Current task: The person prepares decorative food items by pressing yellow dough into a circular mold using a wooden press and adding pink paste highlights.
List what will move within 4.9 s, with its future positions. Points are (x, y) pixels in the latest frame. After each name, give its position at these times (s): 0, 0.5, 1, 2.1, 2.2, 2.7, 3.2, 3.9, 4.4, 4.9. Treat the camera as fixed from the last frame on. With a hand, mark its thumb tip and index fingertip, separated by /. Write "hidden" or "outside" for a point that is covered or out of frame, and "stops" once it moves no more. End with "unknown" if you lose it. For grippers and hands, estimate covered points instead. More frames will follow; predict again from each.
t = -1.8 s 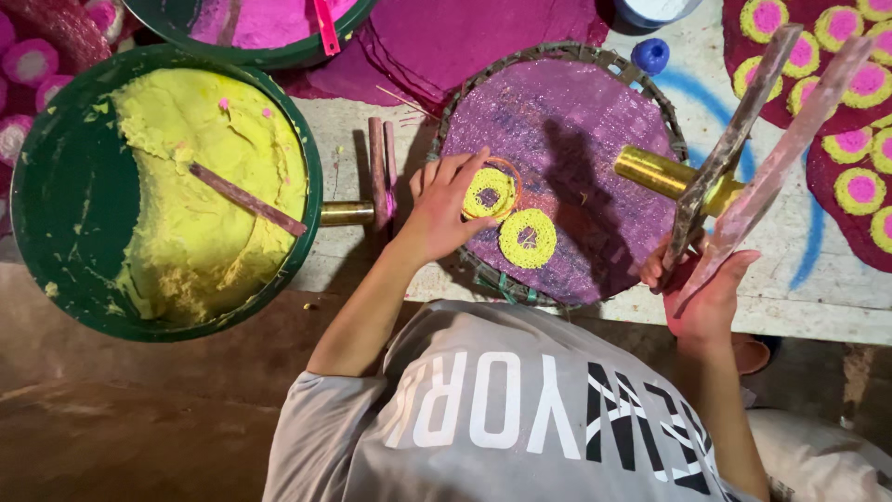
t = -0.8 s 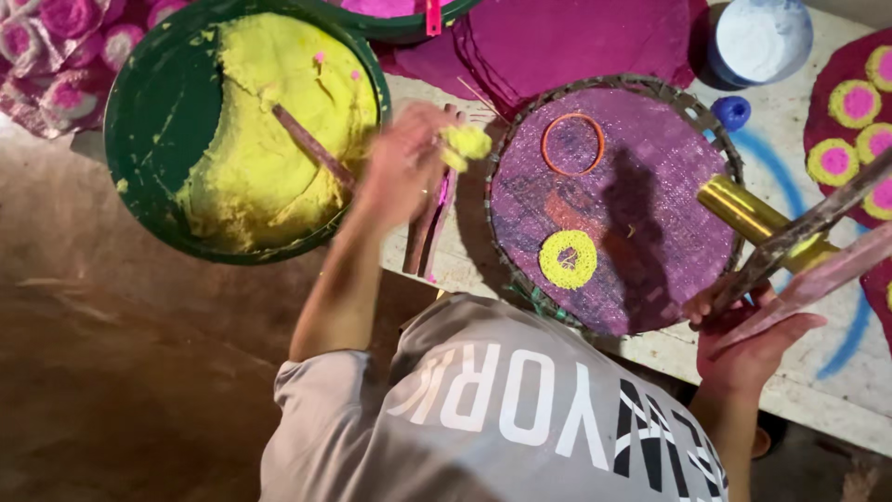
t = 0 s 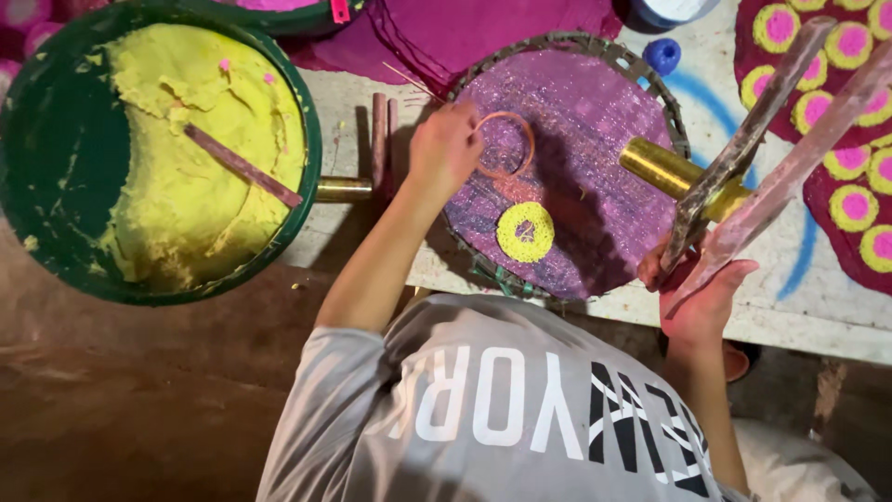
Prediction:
wooden dough press with brass barrel: (718, 195) (541, 170) (503, 154) (644, 124) (682, 125) (738, 178) (735, 183) (736, 187) (741, 189) (741, 193)
orange ring mold: (503, 144) (497, 161) (491, 179) (491, 179) (494, 176) (500, 177) stops
left hand: (477, 134)/(471, 126) (409, 62)/(480, 55) (365, 87)/(399, 101) (500, 154)/(481, 87) (497, 209)/(476, 113) (499, 219)/(493, 129) (494, 215)/(511, 195) (502, 214)/(524, 193) (504, 207)/(516, 173) (501, 211)/(496, 136)
right hand: (766, 272)/(680, 238) (606, 180)/(587, 232) (547, 159)/(572, 196) (717, 146)/(671, 163) (770, 169)/(689, 182) (784, 240)/(691, 252) (778, 244)/(688, 247) (774, 249)/(685, 249) stops

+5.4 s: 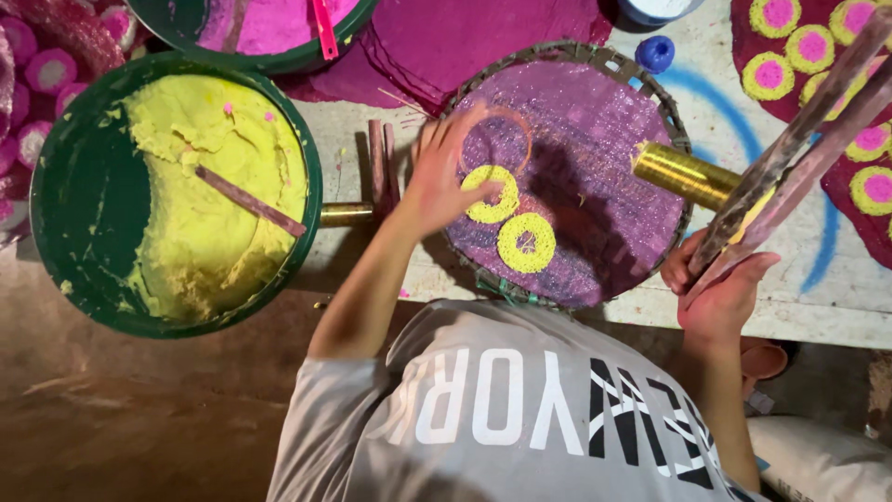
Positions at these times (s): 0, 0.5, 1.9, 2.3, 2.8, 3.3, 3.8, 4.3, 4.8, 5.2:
wooden dough press with brass barrel: (746, 198) (552, 345) (214, 238) (186, 232) (175, 223) (145, 239) (77, 228) (34, 235) (36, 218) (32, 221)
orange ring mold: (496, 142) (498, 95) stops
wooden spatula: (251, 201) (251, 201) (251, 201) (251, 201) (251, 201) (251, 201) (212, 177) (127, 176) (108, 254) (121, 294)
left hand: (500, 190)/(479, 103) (546, 377)/(592, 307) (241, 296)/(247, 287) (202, 285)/(202, 258) (198, 274)/(192, 249) (197, 272)/(184, 260) (139, 234)/(120, 233) (89, 231)/(25, 225) (87, 212)/(53, 207) (85, 219)/(46, 210)
right hand: (783, 266)/(692, 266) (629, 371)/(653, 301) (241, 248)/(170, 275) (123, 272)/(54, 273) (79, 238)/(51, 244) (430, 10)/outside (301, 189)/(311, 158) (236, 145)/(222, 136) (228, 219)/(191, 222) (237, 264)/(185, 246)

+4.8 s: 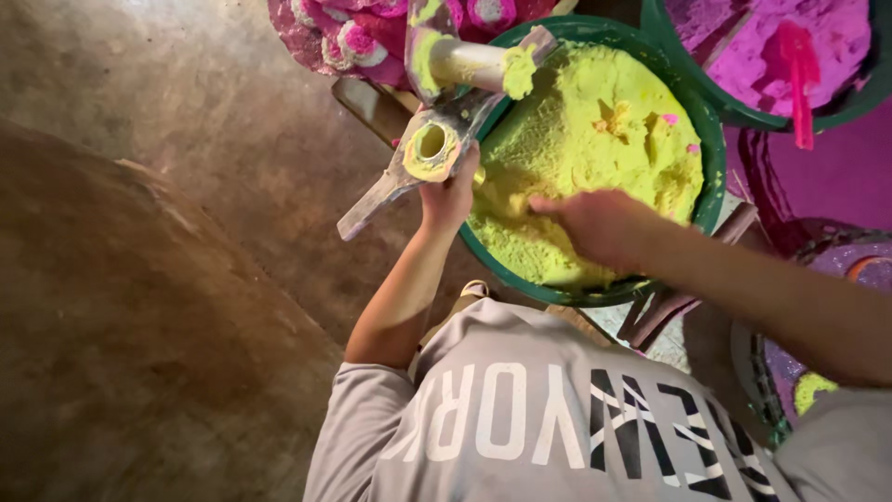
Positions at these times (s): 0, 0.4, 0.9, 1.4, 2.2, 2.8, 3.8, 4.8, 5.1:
wooden dough press with brass barrel: (436, 123) (430, 123) (496, 125) (556, 173) (533, 75) (538, 75) (548, 144) (507, 78) (523, 72)
wooden spatula: (537, 206) (560, 250) (777, 209) outside (690, 117) (638, 165) (774, 193) (604, 162) (616, 146)
left hand: (474, 145)/(456, 124) (466, 149)/(447, 122) (528, 133)/(509, 64) (566, 196)/(575, 130) (547, 103)/(520, 43) (546, 90)/(534, 26) (555, 163)/(557, 83) (517, 88)/(491, 26) (524, 100)/(521, 43)
right hand: (580, 228)/(530, 205) (574, 268)/(532, 224) (735, 230)/(699, 201) (640, 222)/(618, 192) (641, 186)/(633, 126) (610, 194)/(602, 153) (619, 194)/(617, 174) (584, 198)/(582, 145) (602, 167)/(603, 134)

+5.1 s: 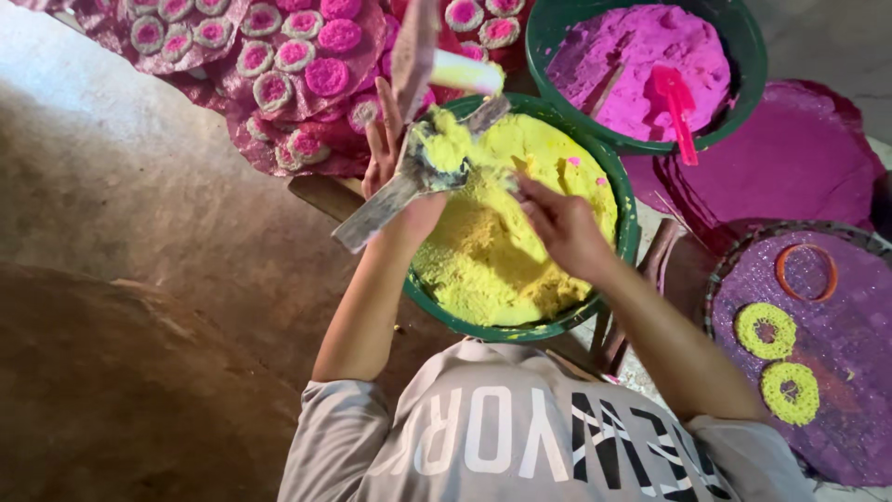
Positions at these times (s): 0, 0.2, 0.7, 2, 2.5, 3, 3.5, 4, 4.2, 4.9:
wooden dough press with brass barrel: (435, 137) (421, 130) (637, 248) outside outside outside outside (850, 344) (870, 340) outside
orange ring mold: (806, 272) (806, 272) (806, 272) (806, 272) (788, 309) (807, 334) stops
wooden spatula: (516, 188) (499, 217) hidden (572, 270) stops
round woven tray with purple mesh: (825, 351) (825, 351) (825, 351) (794, 336) (850, 334) stops
left hand: (443, 158)/(426, 114) (431, 156)/(398, 92) (582, 305)/(612, 265) (700, 250)/(696, 235) (727, 344)/(764, 328) (830, 332)/(815, 278) (832, 245)/(861, 242) (776, 237)/(794, 239) (795, 226)/(820, 234) (822, 297)/(821, 281)
right hand: (523, 205)/(519, 176) (515, 241)/(503, 208) (787, 219)/(707, 141) outside outside outside/(870, 435) outside outside/(864, 430) outside/(884, 415) outside

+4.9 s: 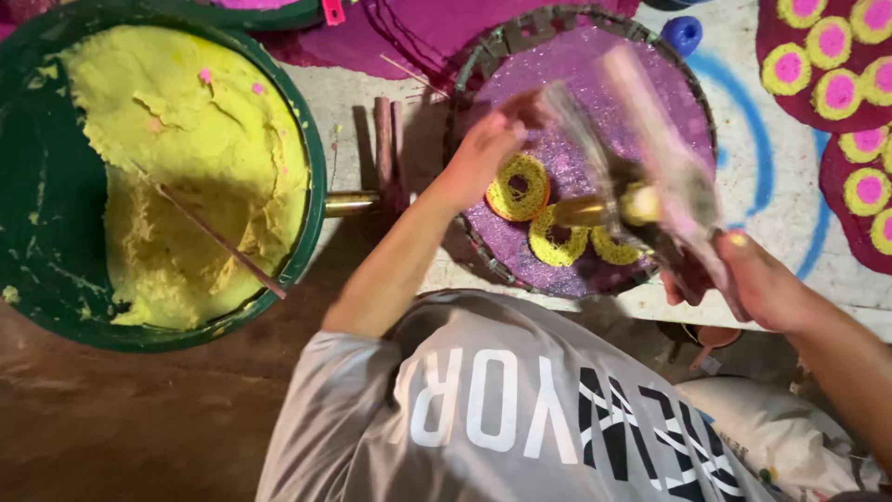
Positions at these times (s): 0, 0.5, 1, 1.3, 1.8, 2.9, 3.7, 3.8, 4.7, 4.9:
wooden dough press with brass barrel: (638, 199) (729, 197) (709, 164) (608, 146) (520, 84) (623, 88) (808, 223) (805, 235) (396, 496) (238, 450)
orange ring mold: (517, 187) (519, 185) (507, 96) (504, 111) (504, 111) (504, 111) (559, 59) (572, 78) (539, 66) (539, 66)
left hand: (529, 125)/(542, 94) (519, 221)/(514, 132) (518, 122)/(495, 30) (502, 38)/outside outside (486, 28)/(507, 13) (564, 96)/outside (590, 127)/(584, 7) (333, 492)/(383, 417) (184, 457)/(217, 397)
right hand: (719, 229)/(675, 272) (825, 282)/(681, 259) (802, 244)/(667, 230) (675, 162)/(620, 178) (576, 87)/(590, 150) (702, 102)/(675, 156) (834, 309)/(741, 255) (813, 280)/(739, 269) outside/(486, 469) outside/(375, 432)

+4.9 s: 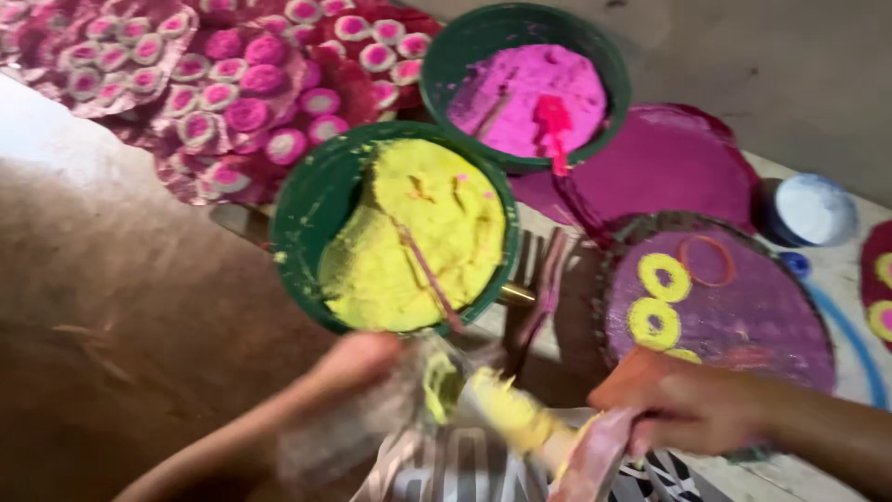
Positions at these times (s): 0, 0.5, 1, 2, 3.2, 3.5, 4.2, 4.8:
wooden dough press with brass barrel: (488, 404) (298, 200) (285, 187) (322, 203) (327, 211) (372, 235) (330, 205) (336, 169)
wooden spatula: (429, 278) (429, 278) (445, 169) (428, 210) (476, 214) (460, 223) (494, 222) (431, 226)
left hand: (422, 405)/(457, 373) (323, 236)/(330, 230) (311, 208)/(280, 179) (343, 204)/(327, 164) (295, 200)/(327, 184) (362, 218)/(385, 203) (339, 212)/(319, 169) (347, 183)/(340, 155)
right hand: (633, 454)/(613, 422) (404, 210)/(430, 178) (417, 181)/(420, 181) (441, 217)/(431, 213) (462, 228)/(444, 213) (400, 250)/(398, 241) (449, 242)/(431, 221) (429, 240)/(428, 218)

